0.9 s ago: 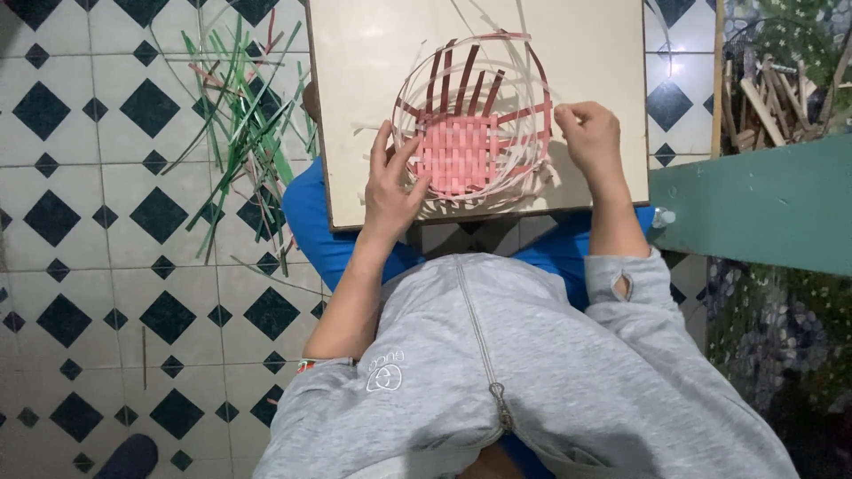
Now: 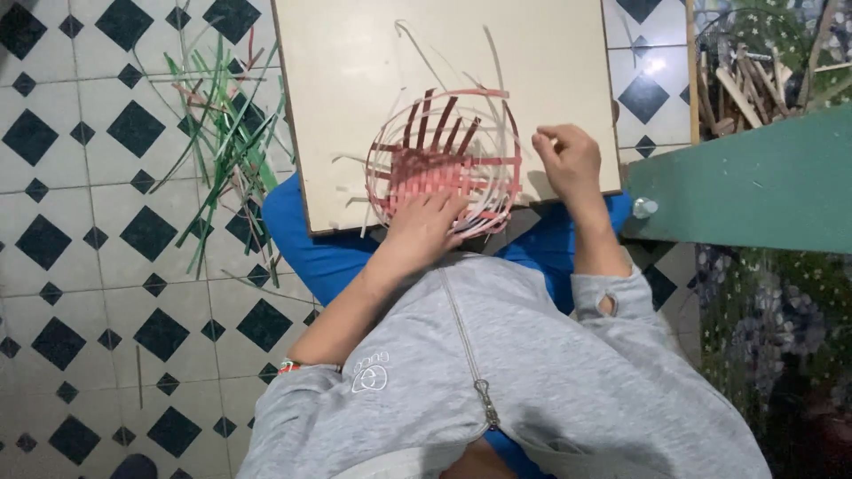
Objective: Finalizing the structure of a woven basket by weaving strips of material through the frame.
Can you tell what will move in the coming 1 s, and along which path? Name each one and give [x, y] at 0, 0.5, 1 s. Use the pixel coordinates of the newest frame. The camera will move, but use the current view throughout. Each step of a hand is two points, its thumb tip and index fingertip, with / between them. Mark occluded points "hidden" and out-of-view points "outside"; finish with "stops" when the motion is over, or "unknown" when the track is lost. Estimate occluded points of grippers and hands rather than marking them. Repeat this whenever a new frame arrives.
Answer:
left hand: [459, 241]/[469, 200] [457, 238]/[466, 201] [455, 95]/[453, 106]
right hand: [536, 132]/[537, 129] [498, 91]/[492, 94] [511, 85]/[501, 82]

